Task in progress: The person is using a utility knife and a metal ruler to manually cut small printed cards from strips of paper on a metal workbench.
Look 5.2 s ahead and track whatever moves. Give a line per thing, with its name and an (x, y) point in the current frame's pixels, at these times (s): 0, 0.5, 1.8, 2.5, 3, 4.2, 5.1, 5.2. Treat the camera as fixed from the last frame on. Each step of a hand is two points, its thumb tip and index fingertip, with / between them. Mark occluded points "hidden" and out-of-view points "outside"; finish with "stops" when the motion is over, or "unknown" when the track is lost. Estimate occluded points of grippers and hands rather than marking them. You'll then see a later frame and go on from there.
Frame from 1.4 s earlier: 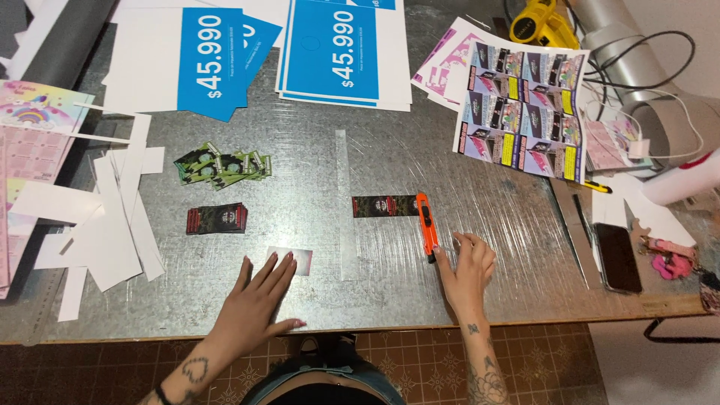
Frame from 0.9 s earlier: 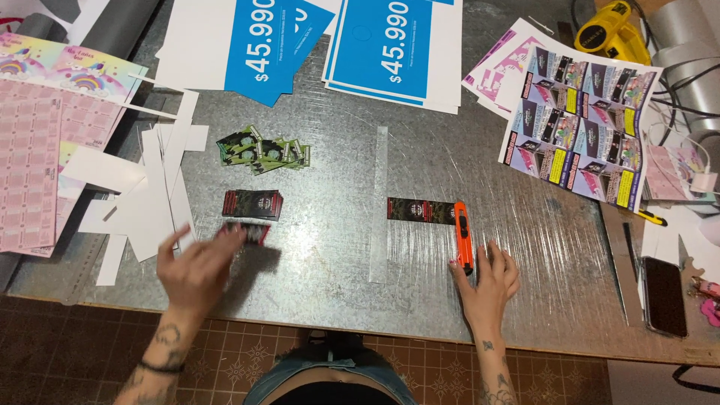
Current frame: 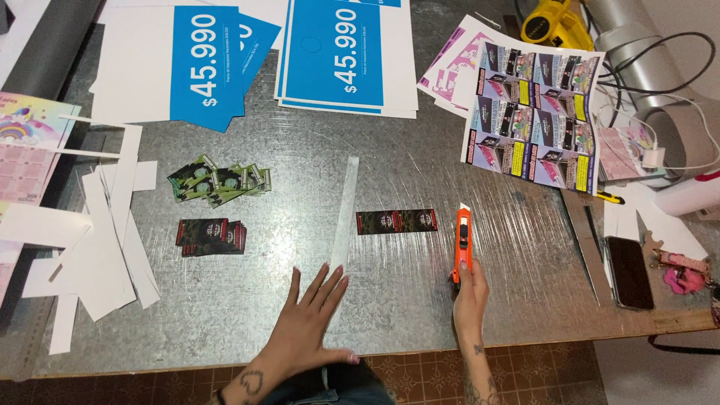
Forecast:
orange utility knife: (462, 242) (480, 253) (475, 227) (479, 226) (469, 227) (408, 226) (401, 233) (402, 237)
metal ruler: (342, 231) (335, 264) (394, 215) stops
left hand: (361, 365)/(347, 277) (317, 302)/(345, 299) (402, 259)/(394, 204) (405, 260)/(394, 204) (405, 260)/(393, 204) (391, 216)/(389, 186) stops
right hand: (465, 264)/(457, 274) (476, 273)/(469, 267) (465, 250)/(456, 242) (467, 245)/(465, 246) (459, 246)/(460, 242) (412, 252)/(409, 224) (410, 264)/(407, 231) (410, 266)/(408, 232)

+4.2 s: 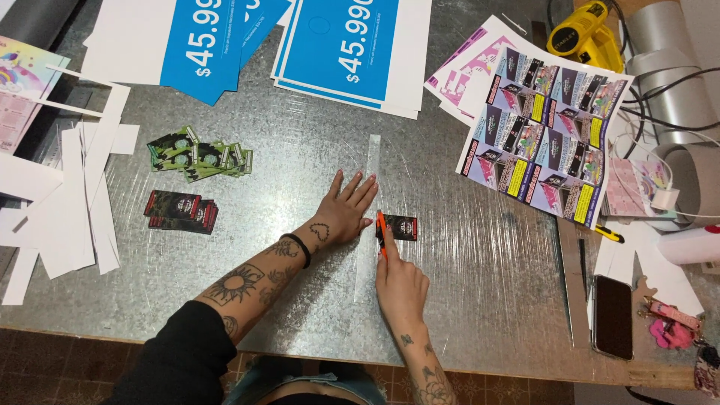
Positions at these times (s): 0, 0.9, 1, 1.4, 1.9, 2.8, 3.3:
orange utility knife: (382, 234) (378, 240) (378, 244) (377, 250) (385, 268) (432, 276) (579, 343)
black and red printed card strip: (399, 227) (399, 227) (399, 227) (399, 227) (399, 227) (399, 227) (416, 231)
left hand: (373, 219)/(376, 187) (371, 220)/(376, 187) (373, 219)/(377, 186) (373, 219)/(377, 185) (377, 223)/(380, 186) (321, 330)/(333, 317) (398, 227)/(422, 212)
right hand: (383, 261)/(387, 231) (381, 272)/(385, 237) (381, 274)/(386, 239) (377, 281)/(384, 247) (387, 296)/(395, 264) (435, 293)/(443, 272) (550, 363)/(573, 358)

